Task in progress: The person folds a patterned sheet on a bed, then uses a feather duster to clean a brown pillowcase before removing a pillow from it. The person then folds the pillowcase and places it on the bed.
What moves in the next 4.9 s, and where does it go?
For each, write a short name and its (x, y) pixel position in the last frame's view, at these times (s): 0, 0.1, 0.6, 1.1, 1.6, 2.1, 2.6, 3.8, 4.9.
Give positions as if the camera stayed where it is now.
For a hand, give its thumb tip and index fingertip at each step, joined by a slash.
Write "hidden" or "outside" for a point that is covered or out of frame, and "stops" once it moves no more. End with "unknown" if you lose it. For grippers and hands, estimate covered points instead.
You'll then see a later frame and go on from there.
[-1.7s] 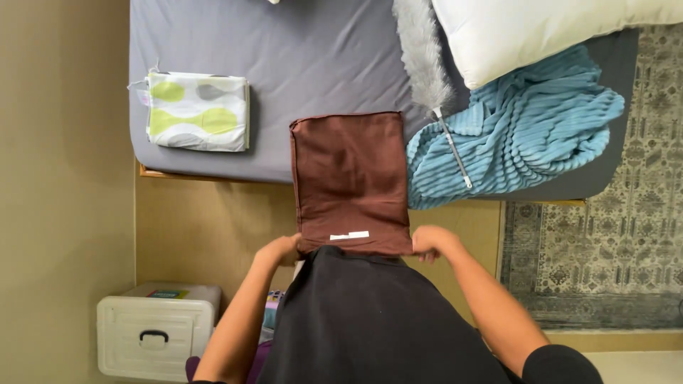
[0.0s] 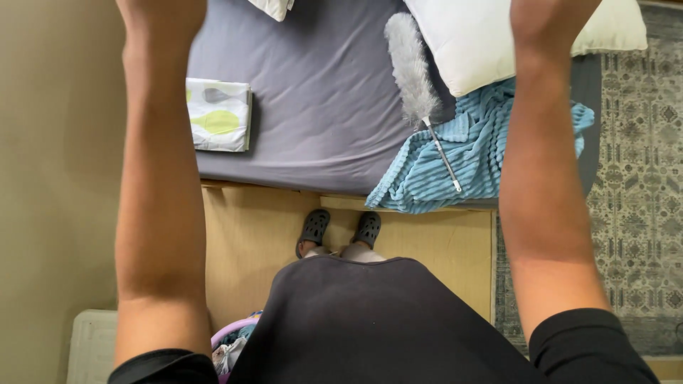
brown pillowcase: hidden (362, 9) (339, 151) (329, 159) (312, 128) (315, 121) (310, 103) stops
left hand: (207, 4)/outside (221, 29)/(234, 12) (289, 231)/(297, 226) (281, 215)/(282, 209) (271, 161)/(274, 162) (272, 120)/(273, 122) (291, 116)/(284, 104) unknown
right hand: outside (500, 15)/(492, 24) (403, 225)/(400, 224) (401, 207)/(399, 203) (381, 152)/(381, 150) (372, 114)/(373, 116) (327, 112)/(331, 104) (354, 181)/(370, 167) (352, 121)/(363, 109)

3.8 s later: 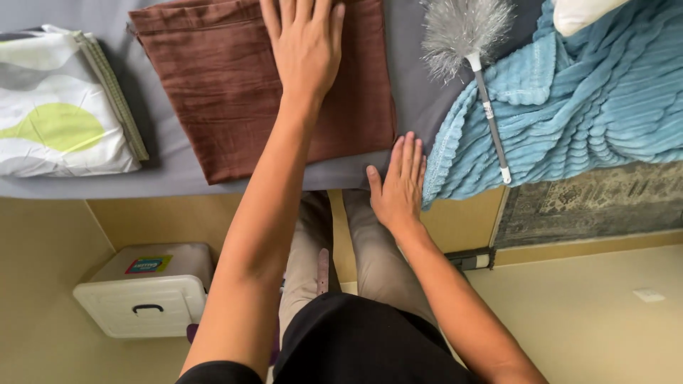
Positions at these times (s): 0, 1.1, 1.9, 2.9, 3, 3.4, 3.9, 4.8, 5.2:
brown pillowcase: (272, 85) (272, 85) (198, 95) (195, 73) (201, 75) (291, 245) outside outside outside
right hand: (370, 166)/(402, 136) (374, 26)/outside (221, 163)/(212, 132) (273, 120)/(299, 110) (272, 128)/(290, 133) (333, 259)/(321, 245) (304, 345)/(309, 333) (37, 25)/(72, 16) (27, 43)/(41, 7)

